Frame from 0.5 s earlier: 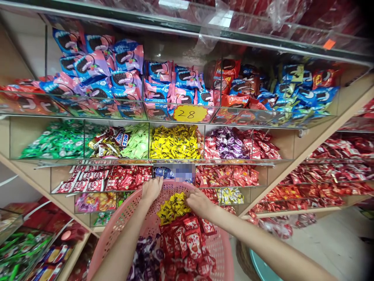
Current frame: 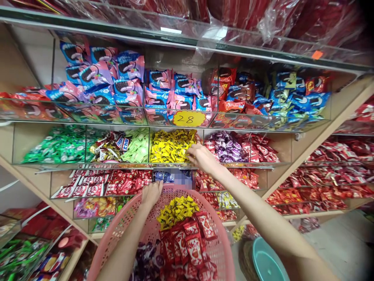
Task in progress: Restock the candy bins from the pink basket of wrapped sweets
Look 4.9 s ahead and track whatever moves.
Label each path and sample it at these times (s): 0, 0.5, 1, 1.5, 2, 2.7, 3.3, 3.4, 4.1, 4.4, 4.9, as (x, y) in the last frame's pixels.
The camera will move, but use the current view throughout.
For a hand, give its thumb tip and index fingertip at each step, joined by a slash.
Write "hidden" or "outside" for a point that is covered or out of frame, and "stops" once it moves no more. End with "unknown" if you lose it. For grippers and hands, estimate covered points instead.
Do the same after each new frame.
pink plastic basket of sweets: (162, 242) (163, 242) (164, 245) (163, 245) (163, 242) (163, 239) (163, 244) (163, 244) (163, 242) (162, 237) (162, 233)
yellow wrapped candy: hidden (190, 144) (166, 194) (167, 209) hidden hidden hidden hidden hidden hidden hidden
yellow wrapped candy: hidden hidden hidden hidden hidden (179, 151) (166, 201) (166, 201) (167, 202) hidden hidden
right hand: (189, 157)/(188, 158) (189, 147)/(189, 148) (170, 192)/(172, 193) (172, 212)/(172, 213) (169, 193)/(171, 193) (177, 154)/(180, 150) (168, 202)/(170, 195) (168, 203)/(170, 196) (167, 197)/(165, 196) (168, 174)/(169, 174) (187, 150)/(184, 149)

